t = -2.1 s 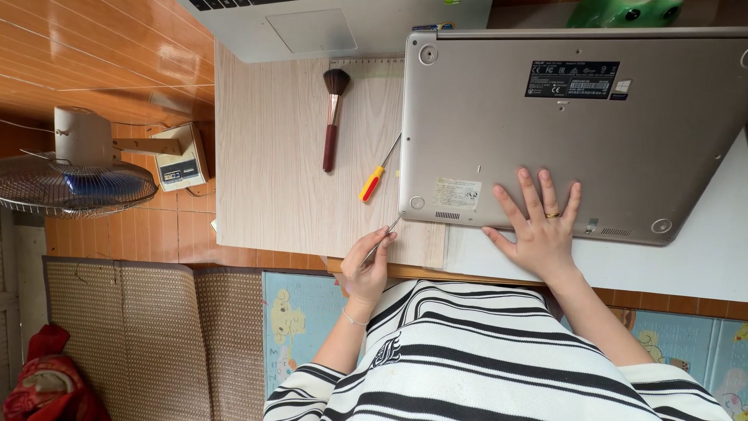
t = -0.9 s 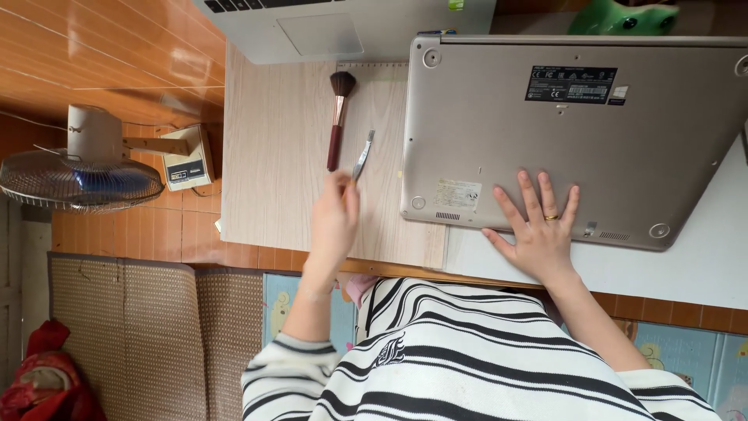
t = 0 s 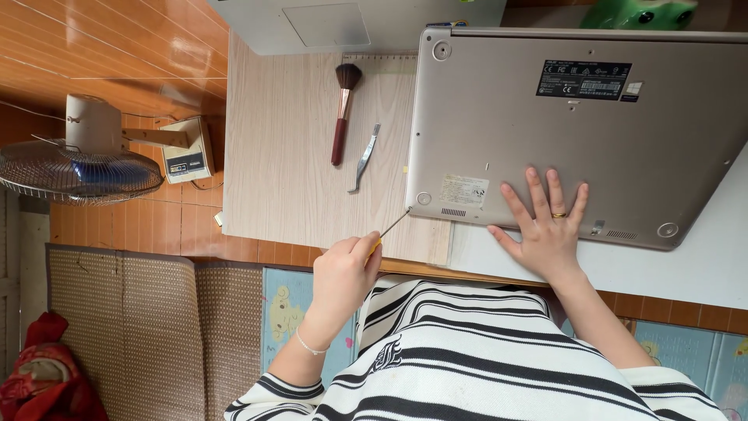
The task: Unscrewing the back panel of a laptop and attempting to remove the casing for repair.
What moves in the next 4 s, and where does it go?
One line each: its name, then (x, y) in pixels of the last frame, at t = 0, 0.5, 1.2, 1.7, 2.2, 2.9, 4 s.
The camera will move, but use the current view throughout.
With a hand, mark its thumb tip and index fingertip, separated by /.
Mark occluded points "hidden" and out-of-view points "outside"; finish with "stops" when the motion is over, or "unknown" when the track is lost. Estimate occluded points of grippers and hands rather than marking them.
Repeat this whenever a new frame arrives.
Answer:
left hand: (377, 246)/(377, 234) (378, 245)/(378, 233) (378, 244)/(378, 232) (394, 243)/(385, 237) (398, 243)/(395, 220) (399, 232)/(379, 244) (386, 236)/(385, 206)

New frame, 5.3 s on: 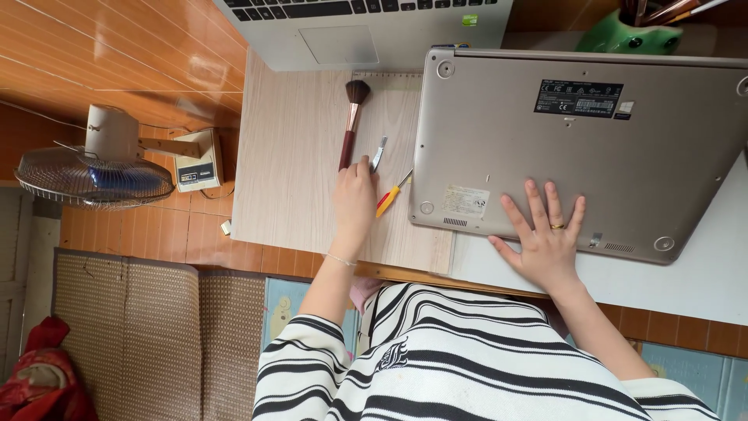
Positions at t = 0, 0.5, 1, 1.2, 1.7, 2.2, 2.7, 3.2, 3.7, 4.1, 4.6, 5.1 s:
curved metal tweezers: (374, 164) (360, 165) (373, 219) (390, 231) (389, 239) (450, 186) (627, 35) (596, 36) (616, 32) (616, 36) (618, 40) (609, 11)
left hand: (373, 176)/(365, 158) (365, 171)/(368, 161) (376, 225)/(376, 221) (388, 243)/(392, 232) (393, 247)/(398, 235) (440, 196)/(450, 187) (639, 40)/(654, 29) (600, 45)/(608, 42) (619, 47)/(624, 43) (619, 52)/(620, 43) (624, 57)/(614, 51) (600, 22)/(603, 21)
right hand: (491, 236)/(502, 197) (491, 236)/(504, 197) (491, 237)/(504, 197) (491, 237)/(504, 197) (491, 237)/(502, 197) (490, 239)/(503, 198) (489, 252)/(500, 213) stops

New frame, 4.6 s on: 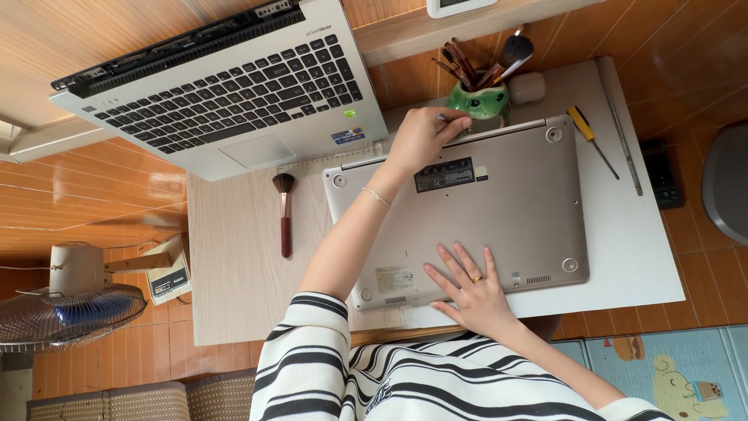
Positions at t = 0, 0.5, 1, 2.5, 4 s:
closed silver-gray laptop: (458, 213) (458, 213) (458, 213) (450, 220) (440, 187)
curved metal tweezers: (451, 122) (419, 118) (307, 245) (298, 255) (298, 255)
left hand: (470, 124)/(466, 119) (432, 113)/(438, 109) (305, 266)/(316, 248) (463, 158)/(420, 165) (373, 253)/(383, 251)
right hand: (431, 304)/(426, 267) (431, 303)/(426, 267) (431, 303)/(426, 266) (428, 311)/(422, 272) (554, 127)/(554, 102)

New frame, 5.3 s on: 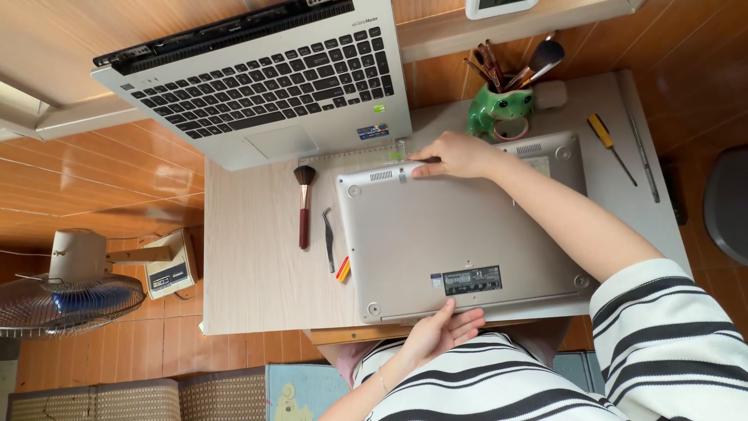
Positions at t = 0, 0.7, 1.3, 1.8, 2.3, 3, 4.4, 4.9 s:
closed silver-gray laptop: (467, 229) (480, 235) (498, 223) (491, 227) (473, 231) (467, 245) (475, 230) (466, 245)
left hand: (448, 299)/(470, 304) (465, 307)/(491, 313) (469, 293)/(496, 304) (473, 297)/(495, 305) (458, 300)/(478, 308) (454, 323)/(460, 318) (471, 314)/(475, 311) (459, 326)/(457, 319)
right hand: (413, 177)/(409, 162) (427, 185)/(422, 170) (440, 169)/(441, 158) (433, 168)/(442, 147) (411, 176)/(428, 156) (409, 180)/(444, 178) (414, 169)/(437, 165) (408, 179)/(435, 178)

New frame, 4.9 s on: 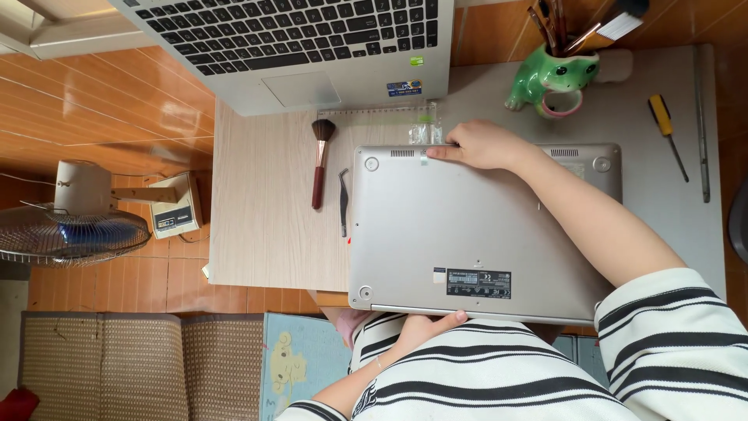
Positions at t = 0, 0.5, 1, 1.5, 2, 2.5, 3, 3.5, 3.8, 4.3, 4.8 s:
closed silver-gray laptop: (483, 232) (494, 217) (503, 213) stops
red and yellow screwdriver: (348, 240) (348, 240) (348, 240) (355, 223) (324, 234) (360, 213) (372, 169) (346, 139) (300, 182) (328, 183) (340, 182)
left hand: (464, 314)/(461, 306) (472, 298)/(479, 295) (422, 345)/(431, 340) (363, 237)/(356, 217) (341, 242)/(339, 235) (378, 220)/(377, 224) (386, 176)/(381, 181) (358, 155)/(353, 140) (319, 195)/(323, 177) (335, 200)/(343, 188) (343, 200)/(346, 193)
right hand: (428, 155)/(456, 158) (438, 148)/(461, 145) (480, 254)/(475, 211) (468, 307)/(464, 254) (494, 286)/(501, 227) (496, 289)/(506, 230) (499, 299)/(506, 240) (472, 264)/(466, 204) (457, 247)/(447, 194) stops

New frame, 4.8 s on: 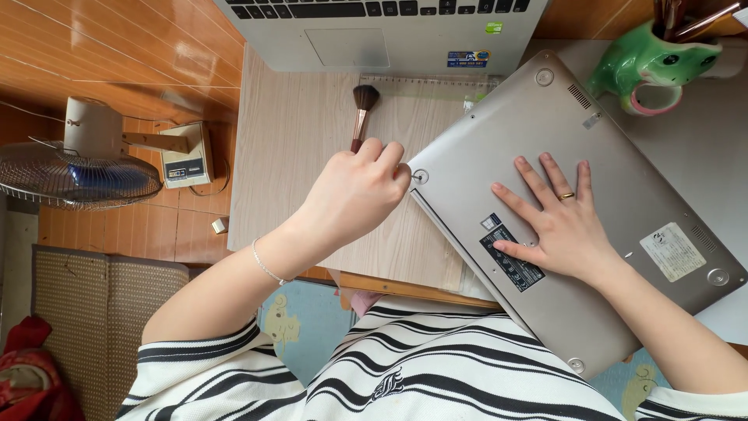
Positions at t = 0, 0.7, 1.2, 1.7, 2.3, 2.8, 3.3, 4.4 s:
left hand: (382, 181)/(387, 174) (403, 181)/(403, 177) (409, 191)/(410, 183) (414, 167)/(415, 156) (428, 171)/(424, 162) (418, 168)/(417, 160) (406, 162)/(407, 157) (421, 165)/(406, 155)

